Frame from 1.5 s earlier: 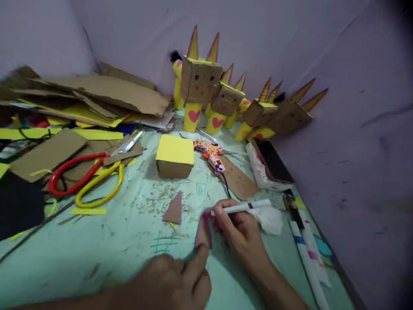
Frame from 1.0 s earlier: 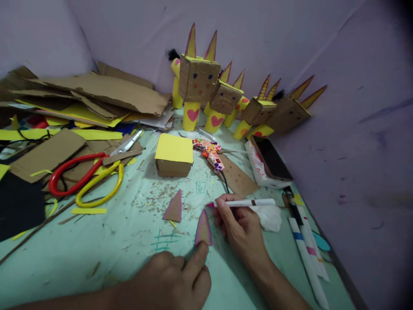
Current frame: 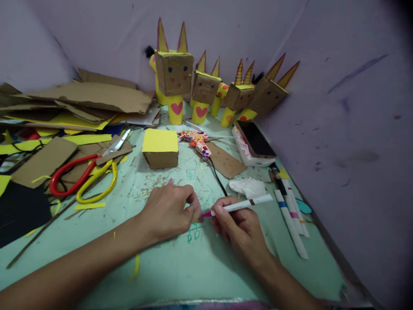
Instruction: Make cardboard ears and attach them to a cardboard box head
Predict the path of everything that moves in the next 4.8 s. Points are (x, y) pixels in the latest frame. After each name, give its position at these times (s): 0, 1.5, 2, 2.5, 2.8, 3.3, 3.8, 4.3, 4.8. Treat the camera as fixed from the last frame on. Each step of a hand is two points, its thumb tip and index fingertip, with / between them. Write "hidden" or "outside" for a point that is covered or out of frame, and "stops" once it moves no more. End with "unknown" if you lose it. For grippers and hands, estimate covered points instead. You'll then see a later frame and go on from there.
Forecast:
white marker with pink tip: (239, 206) (234, 206) (227, 210) (236, 206) (238, 201) (227, 211) (223, 213) (237, 207) (250, 170)
left hand: (192, 204)/(190, 207) (191, 204)/(190, 212) (189, 205)/(189, 213) (193, 198)/(187, 203) (190, 202)/(187, 207) (187, 204)/(187, 206) (189, 205)/(188, 207) (193, 179)/(181, 192) (134, 175)/(140, 161)
right hand: (216, 205)/(214, 218) (211, 209)/(211, 221) (211, 209)/(212, 221) (216, 207)/(215, 217) (212, 201)/(212, 212) (202, 211)/(201, 220) (198, 215)/(198, 224) (213, 205)/(211, 211) (230, 165)/(228, 167)

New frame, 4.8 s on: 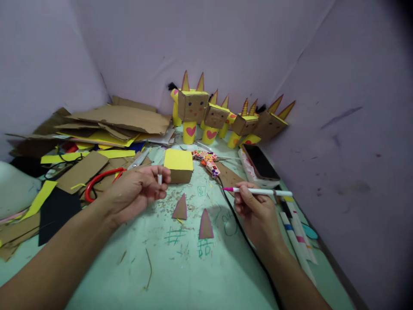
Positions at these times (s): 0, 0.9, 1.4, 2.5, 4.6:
white marker with pink tip: (258, 191) (229, 246) (244, 215) (259, 226) (243, 224)
larger pink-edged cardboard ear: (181, 208) (186, 207) (186, 206) (210, 236) (209, 237)
left hand: (162, 188)/(168, 177) (176, 205)/(175, 209) (189, 202)/(178, 214) (205, 262)/(217, 247) (203, 271)/(207, 277)
right hand: (241, 185)/(239, 187) (209, 259)/(199, 267) (218, 208)/(215, 206) (234, 220)/(226, 218) (222, 221)/(218, 226)

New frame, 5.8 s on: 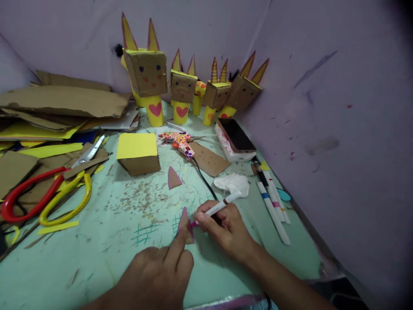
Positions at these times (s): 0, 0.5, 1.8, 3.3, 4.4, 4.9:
white marker with pink tip: (216, 208) (218, 214) (217, 215) (223, 217) (218, 226) (217, 230)
larger pink-edged cardboard ear: (185, 226) (185, 226) (187, 227) (181, 236) stops
left hand: (164, 276)/(179, 274) (166, 274)/(178, 274) (165, 256)/(180, 264) (182, 212)/(181, 210) stops
right hand: (197, 214)/(196, 224) (197, 224)/(196, 237) (203, 215)/(204, 230) (203, 213)/(203, 225) (194, 223)/(194, 234) (193, 229)/(193, 240)

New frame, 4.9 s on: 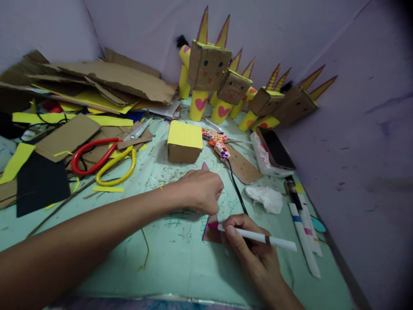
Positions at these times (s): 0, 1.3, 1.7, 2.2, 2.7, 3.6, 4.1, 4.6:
white marker with pink tip: (253, 236) (257, 233) (253, 238) (258, 237) (283, 182) (249, 196) (244, 196) (244, 193)
white marker cap: hidden hidden hidden hidden (197, 186) (194, 200) (197, 198) (198, 196)
left hand: (211, 208)/(212, 204) (212, 209)/(212, 205) (212, 209)/(212, 204) (216, 209)/(211, 204) (209, 192)/(212, 188) (207, 204)/(206, 216) (210, 201)/(215, 213) (208, 197)/(210, 206)
right hand: (226, 227)/(224, 237) (230, 221)/(225, 229) (225, 228)/(222, 240) (234, 230)/(231, 245) (261, 175)/(252, 187) (232, 188)/(228, 199) (227, 193)/(221, 198) (228, 193)/(221, 192)

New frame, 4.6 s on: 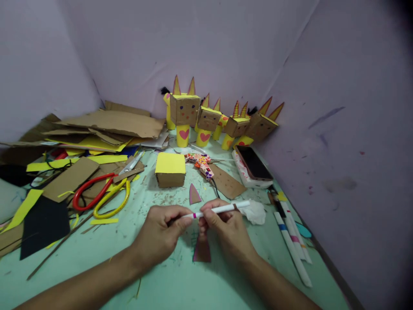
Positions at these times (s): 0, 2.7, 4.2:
white marker with pink tip: (221, 209) (234, 181) (234, 181)
larger pink-edged cardboard ear: (202, 248) (202, 248) (197, 240)
white marker cap: (189, 217) (243, 195) (243, 195)
right hand: (204, 210)/(202, 211) (249, 189)/(244, 182) (198, 259)/(204, 205)

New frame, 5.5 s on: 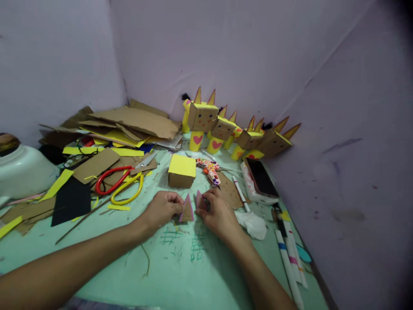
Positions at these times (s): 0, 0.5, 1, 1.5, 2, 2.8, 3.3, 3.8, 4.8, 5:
smaller pink-edged cardboard ear: (200, 201) (202, 214) (201, 215) (200, 216) (200, 216) (200, 216) (202, 210) (199, 211) (196, 211) (196, 212)
larger pink-edged cardboard ear: (187, 210) (187, 215) (189, 216) (189, 217) (190, 218) (189, 218) (177, 208) (187, 214) (190, 220) (192, 221)
left hand: (184, 209)/(183, 210) (188, 210)/(184, 212) (188, 213)/(186, 213) (191, 214)/(187, 214) (190, 216)/(188, 216) (190, 215)/(187, 215) (175, 206)/(174, 209) (189, 210)/(184, 211) (194, 214)/(186, 216) (195, 218)/(189, 219)
right hand: (199, 212)/(198, 204) (202, 212)/(199, 214) (196, 219)/(198, 216) (195, 221)/(199, 215) (193, 222)/(196, 217) (193, 220)/(193, 217) (201, 222)/(199, 208) (197, 215)/(192, 207) (192, 220)/(187, 213) (193, 220)/(188, 211)

